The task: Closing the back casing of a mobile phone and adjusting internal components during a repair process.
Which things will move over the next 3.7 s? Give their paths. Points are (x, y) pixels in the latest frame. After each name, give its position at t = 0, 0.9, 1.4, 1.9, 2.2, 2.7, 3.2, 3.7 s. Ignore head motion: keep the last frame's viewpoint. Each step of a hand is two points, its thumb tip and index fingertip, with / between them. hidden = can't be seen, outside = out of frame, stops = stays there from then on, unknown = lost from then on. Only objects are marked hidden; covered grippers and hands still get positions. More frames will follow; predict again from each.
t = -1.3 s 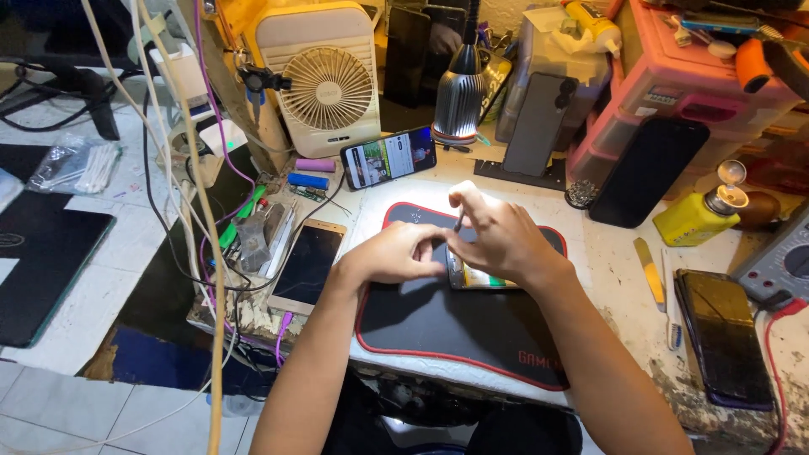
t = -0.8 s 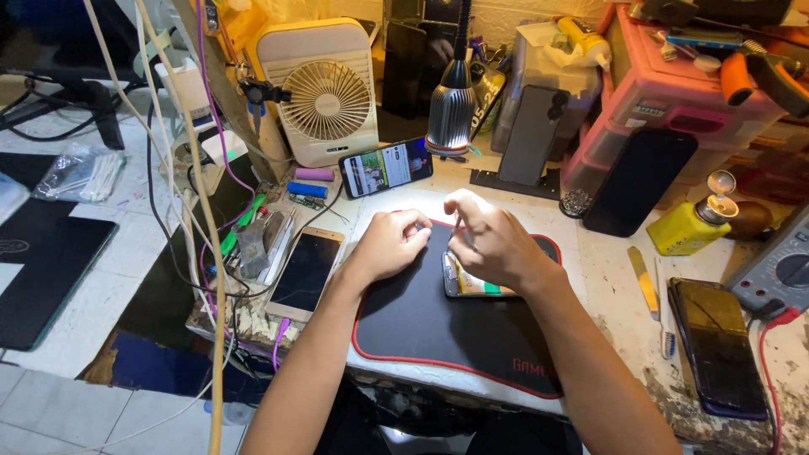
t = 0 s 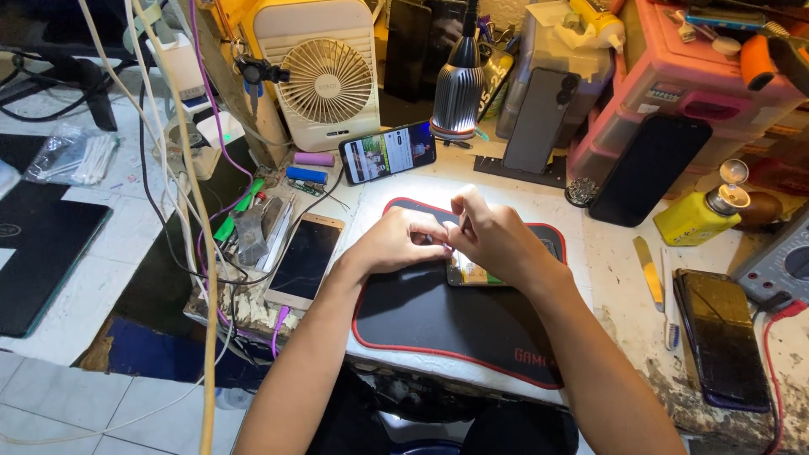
left hand: (445, 253)/(452, 246) (447, 249)/(450, 247) (443, 292)/(443, 239) (451, 278)/(455, 231) (427, 230)/(436, 210) (429, 228)/(439, 218) (438, 246)/(449, 236) (445, 252)/(450, 247)

